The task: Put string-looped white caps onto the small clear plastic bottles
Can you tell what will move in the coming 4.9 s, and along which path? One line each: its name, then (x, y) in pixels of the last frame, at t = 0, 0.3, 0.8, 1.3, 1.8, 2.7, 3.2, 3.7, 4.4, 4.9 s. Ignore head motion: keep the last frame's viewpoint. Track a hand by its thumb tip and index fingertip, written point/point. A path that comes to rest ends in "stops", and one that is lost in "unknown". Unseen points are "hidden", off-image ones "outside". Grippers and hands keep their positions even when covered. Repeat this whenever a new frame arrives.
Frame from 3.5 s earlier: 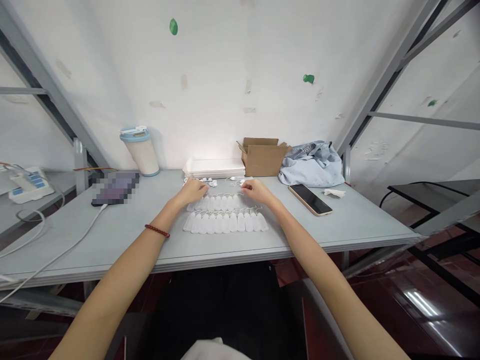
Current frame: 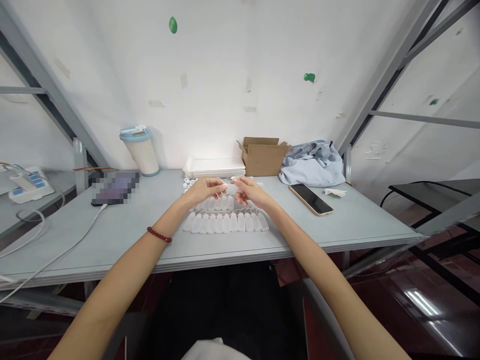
small clear plastic bottle: (232, 189) (232, 189) (230, 188) (231, 188) (231, 189) (232, 187) (234, 188) (249, 178) (242, 187) (243, 186)
white cap with string loop: (225, 187) (225, 188) (223, 187) (224, 185) (225, 186) (225, 186) (227, 187) (241, 179) (236, 187) (238, 186)
left hand: (230, 187)/(226, 191) (230, 184)/(226, 193) (227, 180)/(222, 190) (228, 179)/(224, 190) (231, 188)/(226, 191) (230, 181)/(225, 194) (232, 186)/(227, 193) (200, 174)/(200, 181) (215, 187)/(219, 188) (213, 187)/(217, 189)
right hand: (232, 178)/(232, 185) (231, 179)/(232, 185) (230, 183)/(231, 184) (233, 179)/(236, 188) (233, 178)/(241, 189) (234, 177)/(241, 189) (235, 175)/(243, 187) (252, 172)/(253, 178) (246, 189)/(245, 186) (250, 188)/(246, 185)

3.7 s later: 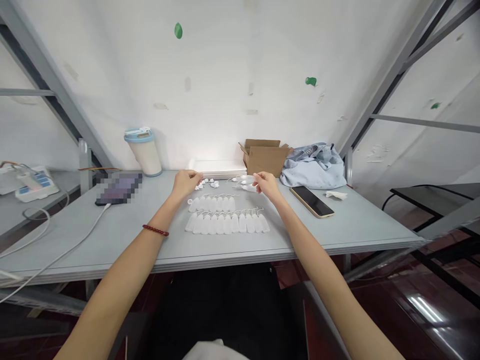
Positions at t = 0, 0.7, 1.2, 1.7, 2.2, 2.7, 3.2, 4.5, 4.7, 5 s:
small clear plastic bottle: (250, 180) (243, 189) (244, 188) (243, 187) hidden hidden hidden hidden hidden hidden
small clear plastic bottle: (232, 204) (232, 204) (232, 204) (232, 204) (233, 205) (232, 205) (234, 200) (235, 189) stops
white cap with string loop: (242, 180) (237, 189) (239, 188) (238, 187) (239, 188) (239, 188) hidden hidden hidden hidden
white cap with string loop: hidden hidden hidden hidden (210, 179) (215, 183) (222, 187) (226, 187) stops
left hand: (202, 175)/(202, 182) (216, 188)/(220, 189) (215, 189)/(218, 191) unknown
right hand: (253, 174)/(254, 179) (247, 191)/(246, 188) (251, 190)/(247, 187) (252, 189)/(246, 187) (231, 199)/(238, 204) (232, 201)/(244, 201) (235, 192)/(240, 194) (231, 187)/(234, 187) stops

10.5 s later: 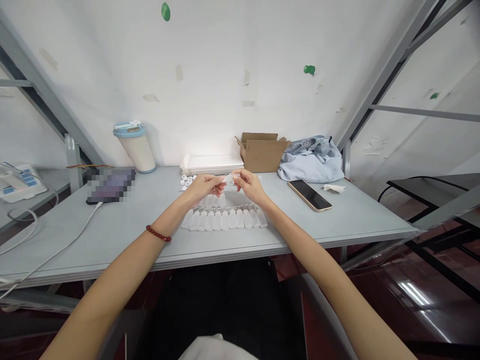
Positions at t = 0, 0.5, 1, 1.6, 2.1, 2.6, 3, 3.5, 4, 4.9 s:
small clear plastic bottle: (231, 178) (241, 173) (246, 176) hidden hidden hidden hidden hidden hidden hidden
small clear plastic bottle: (222, 201) (222, 201) (222, 201) (222, 201) (223, 200) (228, 199) (231, 198) (227, 195) (227, 191) (228, 185)
white cap with string loop: (225, 181) (233, 175) (239, 177) hidden hidden hidden hidden hidden hidden hidden
white cap with string loop: hidden (185, 199) (185, 199) (181, 203) (180, 205) (192, 186) (210, 182) (216, 182) (219, 183) (221, 182)
left hand: (228, 177)/(224, 187) (202, 177)/(202, 181) (193, 186)/(196, 185) (187, 200)/(183, 199) (183, 206)/(181, 205) (196, 187)/(192, 189) (215, 179)/(211, 182) (218, 182)/(217, 181) (222, 184)/(221, 182) (225, 183)/(224, 184)
right hand: (233, 176)/(231, 177) (244, 172)/(244, 170) (251, 178)/(251, 176) (239, 182)/(237, 182) (233, 202)/(220, 200) (235, 200)/(225, 202) (229, 194)/(226, 193) (228, 197)/(223, 198) (230, 194)/(229, 197) (232, 184)/(233, 182)

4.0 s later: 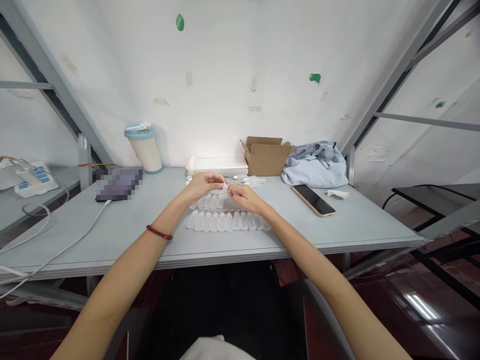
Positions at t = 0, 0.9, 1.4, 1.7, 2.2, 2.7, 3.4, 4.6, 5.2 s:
small clear plastic bottle: (232, 193) (233, 187) (234, 187) (232, 186) (233, 187) (231, 186) (235, 187) (249, 182) hidden
white cap with string loop: (224, 185) (226, 184) (227, 185) (226, 184) (226, 185) (225, 185) (229, 184) (242, 181) hidden
left hand: (227, 186)/(226, 184) (230, 185)/(228, 186) (231, 188)/(230, 188) (231, 182)/(228, 186) (232, 183)/(227, 189) (232, 180)/(225, 190) (233, 183)/(226, 193) (198, 188)/(200, 184) (205, 186)/(204, 184)
right hand: (234, 197)/(234, 199) (237, 186)/(238, 185) (236, 184)/(239, 183) (234, 180)/(237, 181) (234, 178)/(237, 186) (233, 180)/(231, 183) (235, 175)/(243, 190) (248, 180)/(248, 175) (262, 225)/(271, 221)

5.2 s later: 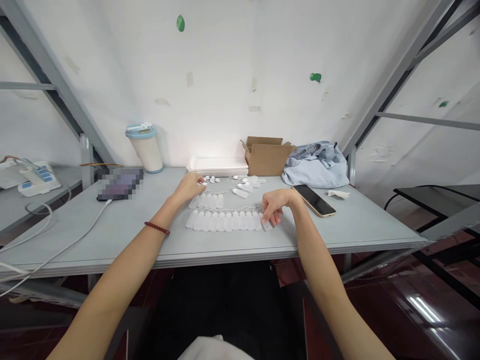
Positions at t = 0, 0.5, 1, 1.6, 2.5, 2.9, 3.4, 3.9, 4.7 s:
small clear plastic bottle: (259, 221) (253, 186) (234, 187) (236, 185) (238, 191) (238, 191) (237, 189) (236, 185) (236, 185)
white cap with string loop: (205, 184) (216, 180) (227, 181) (230, 184) (233, 192) (233, 191) (232, 190) (230, 186) (230, 186)
left hand: (204, 186)/(204, 184) (220, 184)/(216, 182) (231, 182)/(229, 183) (232, 185)/(231, 185) (237, 197)/(231, 193) (237, 189)/(232, 198) (237, 185)/(232, 198) (236, 185)/(230, 194) (235, 181)/(229, 196)
right hand: (261, 225)/(270, 221) (252, 191)/(257, 193) (235, 192)/(231, 192) (235, 187)/(233, 182) (237, 185)/(243, 189) (236, 182)/(242, 188) (236, 181)/(241, 187) (239, 180)/(238, 183) (238, 180)/(237, 182)

